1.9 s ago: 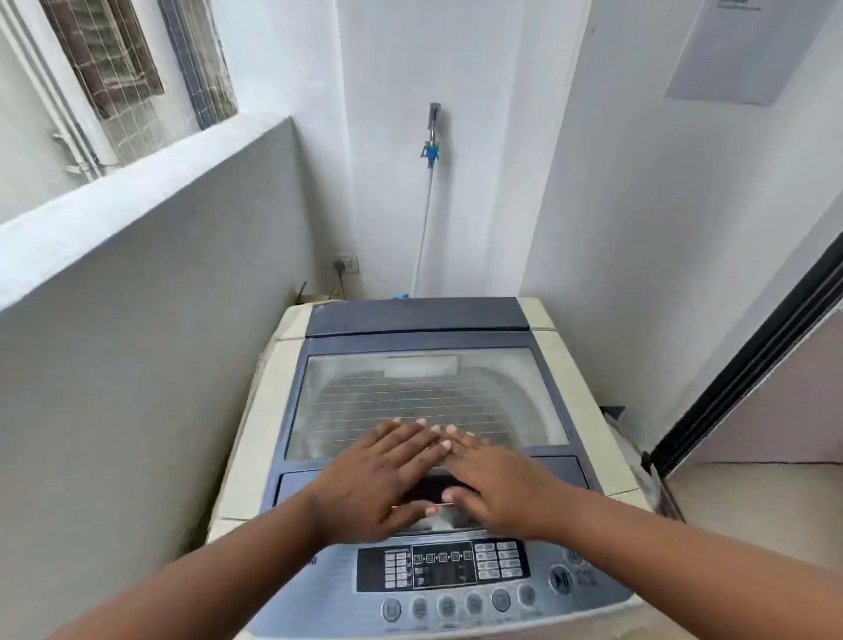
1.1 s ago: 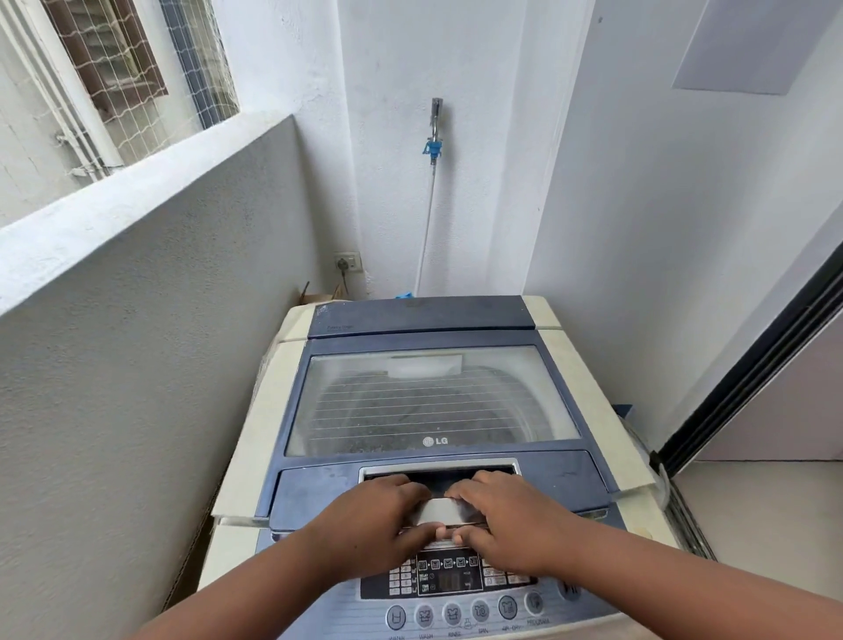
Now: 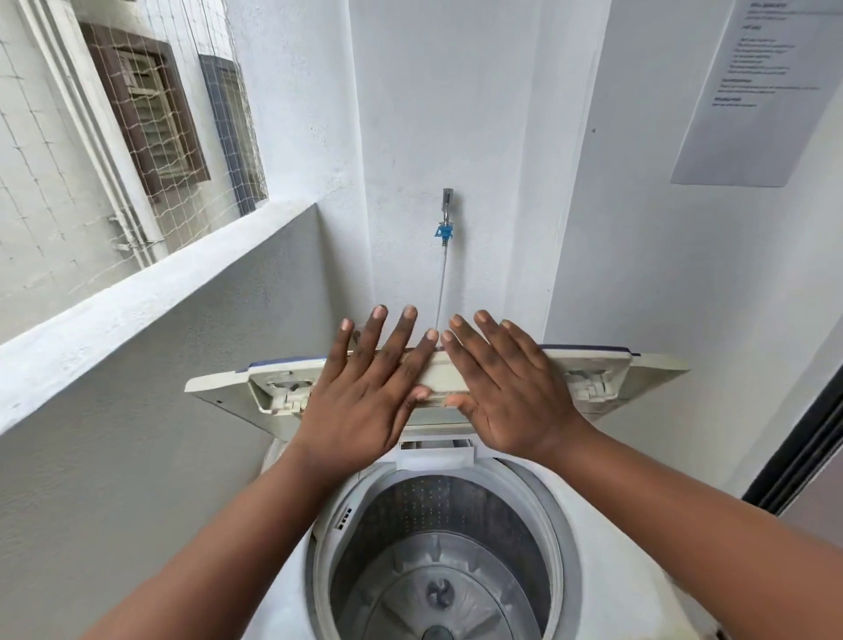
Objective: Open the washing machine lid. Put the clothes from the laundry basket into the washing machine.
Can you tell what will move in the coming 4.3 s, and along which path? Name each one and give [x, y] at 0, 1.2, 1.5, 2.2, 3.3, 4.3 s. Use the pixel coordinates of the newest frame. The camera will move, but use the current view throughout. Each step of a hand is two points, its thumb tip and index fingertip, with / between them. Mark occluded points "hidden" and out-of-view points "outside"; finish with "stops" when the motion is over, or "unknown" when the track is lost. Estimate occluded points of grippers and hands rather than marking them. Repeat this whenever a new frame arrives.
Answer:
washing machine lid: [435, 389] [431, 342] [430, 343] [430, 347] [497, 346] [497, 346]
left hand: [423, 384]/[425, 327] [417, 254]/[403, 218] [417, 253]/[401, 217] [433, 281]/[405, 232] [827, 504]/[740, 438] [638, 553]/[614, 519]
right hand: [449, 386]/[451, 326] [437, 262]/[438, 233] [436, 262]/[438, 235] [464, 283]/[467, 239] [810, 473]/[791, 427] [663, 550]/[648, 527]

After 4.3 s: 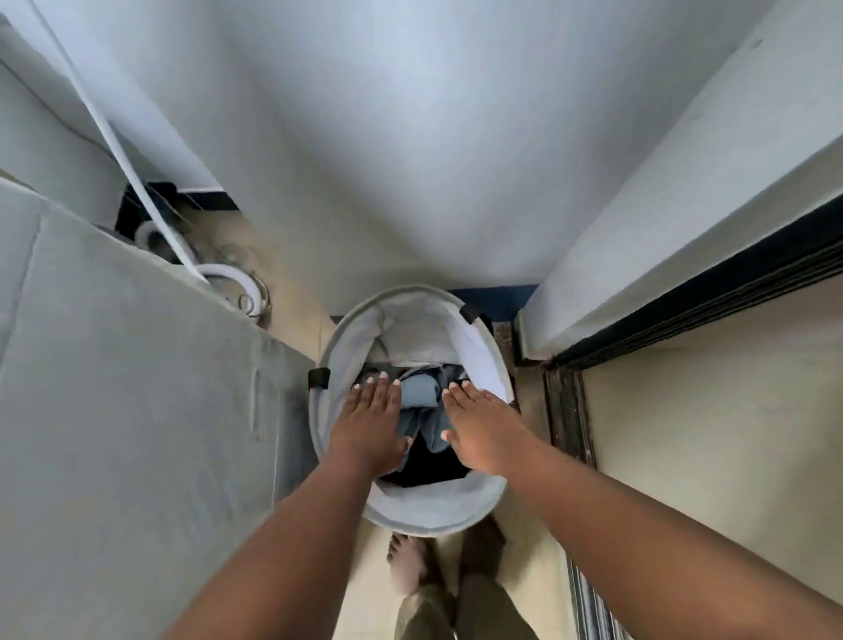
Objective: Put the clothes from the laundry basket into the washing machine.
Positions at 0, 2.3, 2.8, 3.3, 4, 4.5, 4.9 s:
bundle of light blue clothes: [421, 402] hidden hidden outside outside stops

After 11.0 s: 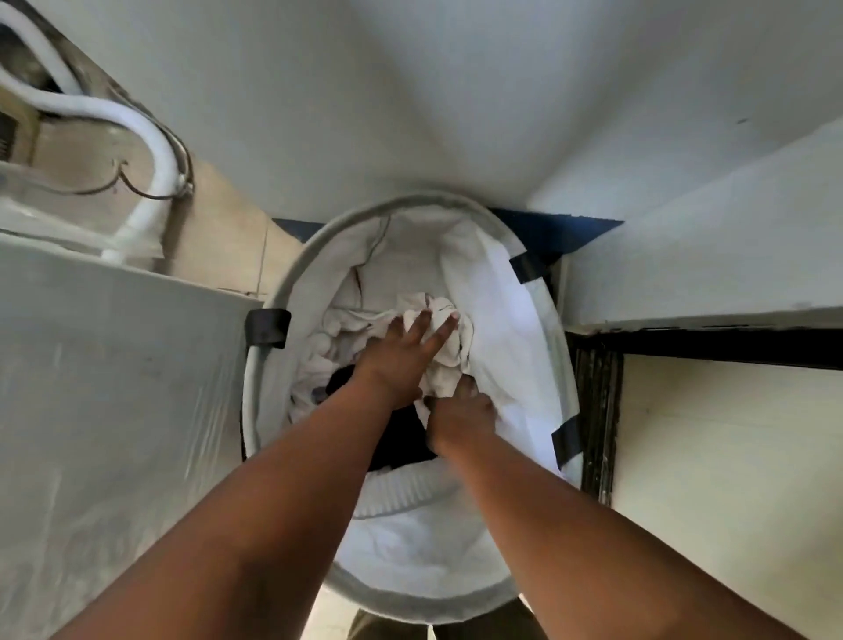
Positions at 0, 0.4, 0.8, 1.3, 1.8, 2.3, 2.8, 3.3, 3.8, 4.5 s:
small white garment: [441, 346] [437, 371] [398, 373] hidden hidden hidden hidden hidden hidden hidden
white garment with a band: hidden hidden hidden hidden hidden hidden [416, 373] [416, 373] [419, 361] [412, 413]
left hand: [421, 385]/[453, 310] [443, 378]/[422, 362] [354, 355]/[394, 323] unknown
right hand: [435, 421]/[430, 401] [459, 408]/[447, 395] [385, 459]/[428, 315] unknown

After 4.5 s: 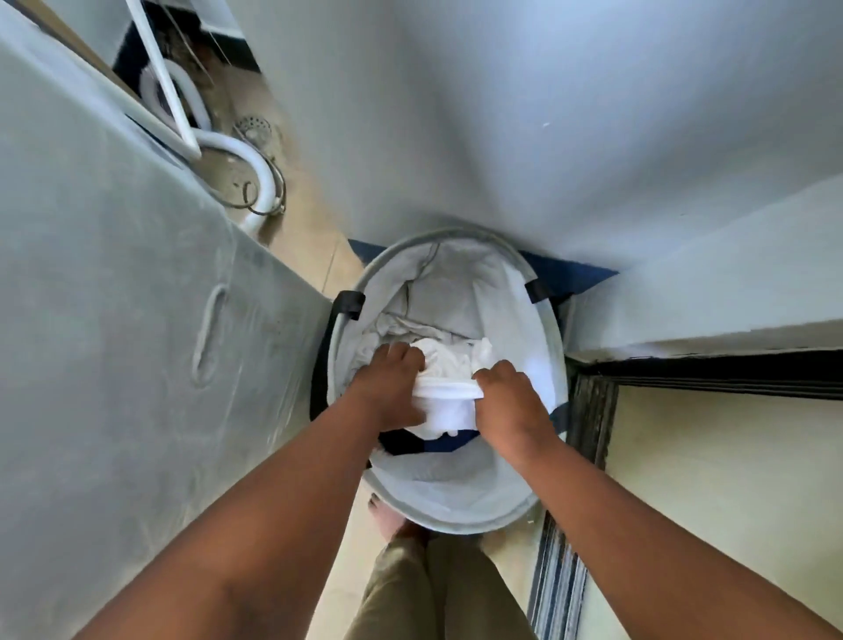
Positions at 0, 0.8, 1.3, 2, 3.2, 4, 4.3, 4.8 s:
white garment with a band: [445, 385] hidden hidden outside stops
long white garment: [389, 333] hidden hidden hidden [421, 358] [417, 359] [422, 367] [474, 284]

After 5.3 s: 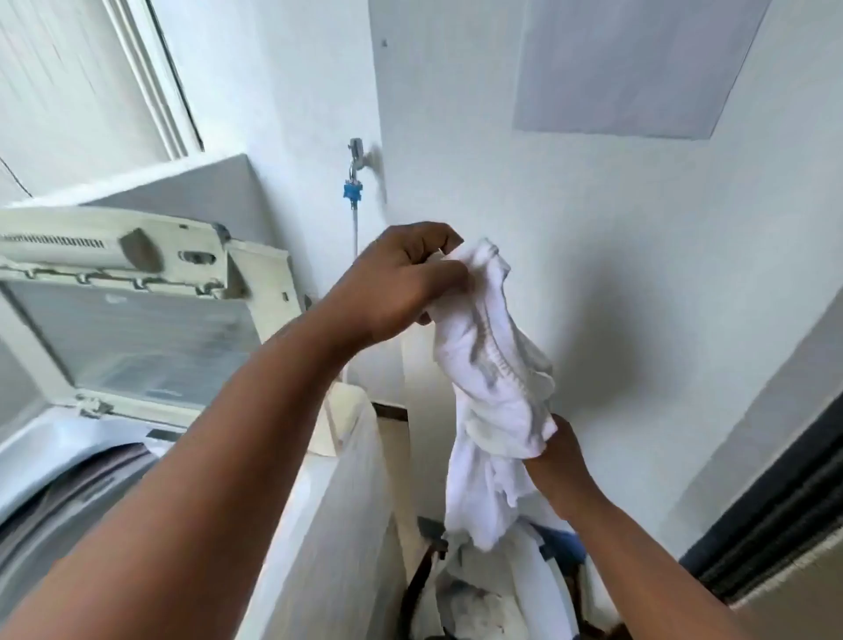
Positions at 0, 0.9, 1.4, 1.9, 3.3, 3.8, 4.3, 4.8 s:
long white garment: [490, 389] [28, 432] [191, 593] stops
white undershirt: hidden hidden hidden [487, 586] [491, 619] [487, 524] [260, 393] outside
left hand: [459, 277]/[455, 288] outside [127, 562]/[132, 556] [485, 543]/[475, 522] [474, 633]/[466, 622] [474, 508]/[464, 488] [266, 335]/[285, 274] outside
right hand: [501, 425]/[509, 429] outside [232, 551]/[257, 509] [505, 559]/[502, 562] [512, 639]/[508, 634] [505, 497]/[510, 498] [317, 299]/[308, 291] outside

